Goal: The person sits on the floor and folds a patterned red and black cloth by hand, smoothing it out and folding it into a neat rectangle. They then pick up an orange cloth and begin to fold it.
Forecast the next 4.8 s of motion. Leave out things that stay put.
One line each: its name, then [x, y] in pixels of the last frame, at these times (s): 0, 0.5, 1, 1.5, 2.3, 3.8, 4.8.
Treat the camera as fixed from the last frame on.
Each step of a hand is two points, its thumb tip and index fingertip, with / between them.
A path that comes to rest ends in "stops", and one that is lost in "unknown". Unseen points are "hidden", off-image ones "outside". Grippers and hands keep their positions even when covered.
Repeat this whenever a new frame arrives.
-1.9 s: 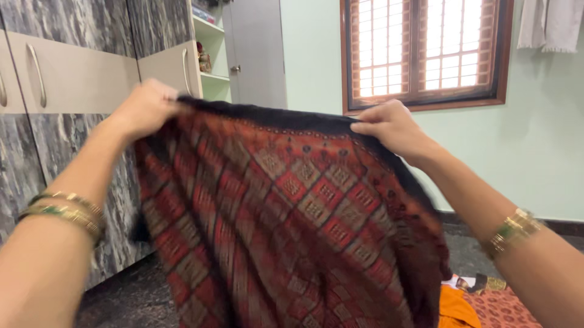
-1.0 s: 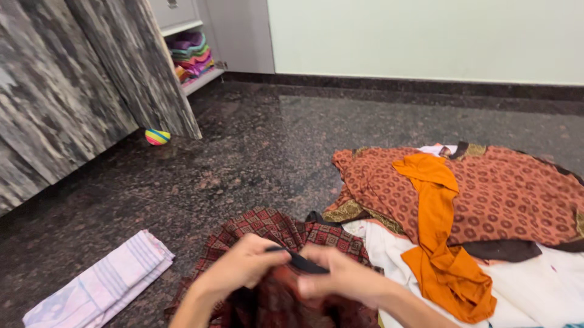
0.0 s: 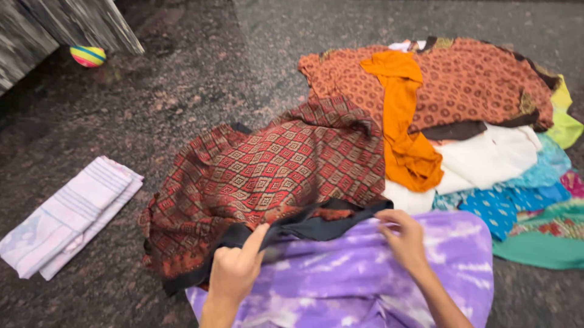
red and black patterned cloth: [269, 182] [258, 206] [292, 195] [299, 202] [293, 197] [297, 197] [295, 192]
left hand: [264, 250]/[264, 225] [234, 265]/[233, 247] [261, 264]/[265, 240] [274, 281]/[283, 255] [274, 240]/[274, 230] [269, 242]/[271, 231] [269, 244]/[271, 235]
right hand: [381, 228]/[380, 217] [315, 279]/[291, 239] [465, 182]/[461, 171] [385, 238]/[385, 225] [396, 245]/[382, 233] [395, 235]/[389, 230] [367, 238]/[367, 233]

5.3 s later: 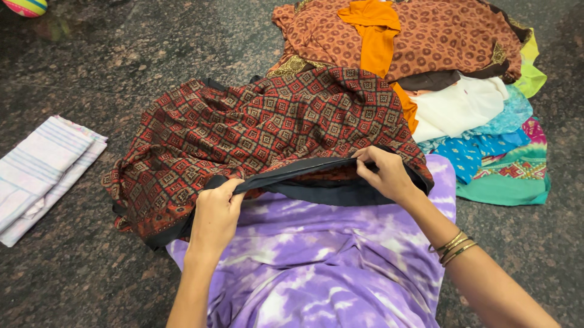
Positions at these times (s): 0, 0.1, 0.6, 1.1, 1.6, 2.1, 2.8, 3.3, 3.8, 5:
red and black patterned cloth: [269, 141] [269, 141] [269, 139] [267, 141] [264, 141] [262, 141] [257, 142] [257, 143] [241, 139] [231, 179]
left hand: [242, 189]/[244, 181] [241, 190]/[244, 180] [240, 189]/[241, 180] [239, 191]/[241, 183] [242, 195]/[243, 188] [231, 192]/[231, 184] [223, 186]/[224, 180] [222, 183]/[224, 178] [170, 162]/[172, 153] [251, 142]/[254, 147]
right hand: [358, 165]/[365, 162] [358, 168]/[364, 163] [355, 163]/[348, 157] [325, 199]/[328, 190] [319, 201]/[319, 188] [343, 172]/[344, 166] [356, 154]/[351, 147] [330, 214]/[335, 200] [347, 158]/[353, 158] [324, 215]/[321, 201]

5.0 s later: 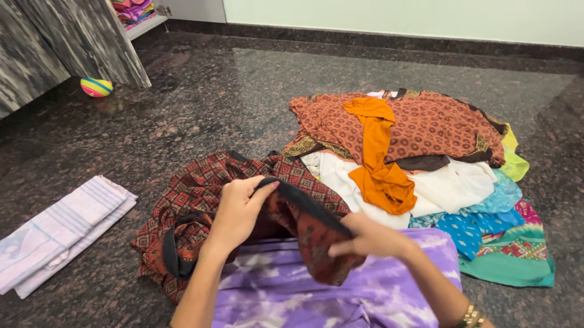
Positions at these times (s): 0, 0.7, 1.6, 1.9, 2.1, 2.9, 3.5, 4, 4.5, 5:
red and black patterned cloth: [255, 214] [256, 207] [262, 208] stops
left hand: [277, 185]/[278, 189] [325, 248]/[324, 240] [324, 244]/[323, 238] [321, 245]/[320, 237] [306, 244]/[305, 237] [290, 221]/[281, 230] [299, 230]/[297, 230] [305, 252]/[308, 244] [312, 249]/[313, 244] [316, 247]/[317, 240]
right hand: [331, 255]/[329, 243] [382, 255]/[386, 239] [400, 234]/[395, 227] [397, 234]/[397, 229] [399, 236]/[399, 226] [382, 232]/[379, 231] [383, 233]/[385, 224] [392, 236]/[392, 231] [389, 240]/[383, 230] [355, 242]/[350, 215]

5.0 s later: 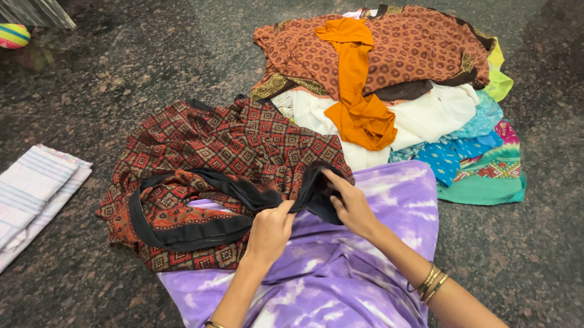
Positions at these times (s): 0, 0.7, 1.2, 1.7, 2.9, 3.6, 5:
red and black patterned cloth: [226, 175] [225, 178] [223, 178] [216, 179] [221, 178] [220, 178] [217, 187]
left hand: [293, 212]/[293, 204] [294, 210]/[294, 203] [299, 212]/[298, 205] [286, 199]/[286, 193] [290, 198]/[292, 193] [288, 192]/[289, 189] [282, 207]/[279, 201]
right hand: [334, 199]/[326, 172] [337, 193]/[330, 185] [330, 188]/[333, 183] [357, 182]/[354, 177] [373, 186]/[366, 178] [345, 200]/[345, 194] [411, 148]/[414, 144]

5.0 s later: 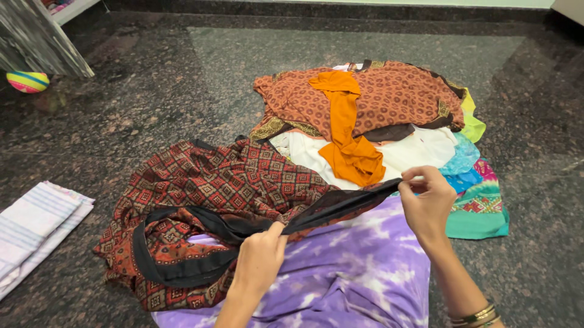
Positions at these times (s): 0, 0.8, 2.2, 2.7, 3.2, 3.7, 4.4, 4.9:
red and black patterned cloth: [224, 214] [217, 212] [307, 190] [262, 177] [253, 184] [248, 179] [231, 174] [217, 181]
left hand: [284, 235]/[281, 229] [250, 197]/[239, 204] [288, 178]/[272, 178] [211, 110]/[219, 126] [242, 183]/[253, 166] [230, 186]/[221, 175] [224, 205]/[218, 195] [175, 183]/[170, 172]
right hand: [403, 180]/[405, 177] [362, 153]/[368, 153] [437, 109]/[422, 121] [329, 176]/[329, 170] [280, 190]/[277, 193] [270, 195]/[268, 199] [224, 213]/[222, 200] [253, 221]/[257, 211]

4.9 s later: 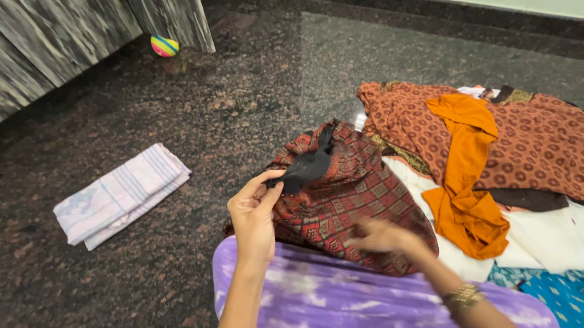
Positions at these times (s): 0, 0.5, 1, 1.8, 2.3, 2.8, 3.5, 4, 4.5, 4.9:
red and black patterned cloth: [333, 200] [297, 179] [294, 185] [260, 149] [289, 184] [360, 232] [367, 240] [398, 239] [413, 245] [358, 216]
left hand: [286, 188]/[284, 174] [235, 214]/[243, 206] [224, 224]/[226, 220] [39, 137]/[27, 136] [84, 121]/[77, 112] [236, 175]/[236, 166] [287, 206]/[292, 200] [319, 243]/[326, 241] [314, 283]/[321, 281] [211, 140]/[207, 136]
right hand: [343, 244]/[347, 230] [238, 282]/[224, 274] [302, 147]/[294, 130] [438, 52]/[441, 50] [547, 117]/[539, 102] outside [413, 244]/[414, 227] outside/[521, 303] outside/[442, 300] [440, 268]/[444, 256]

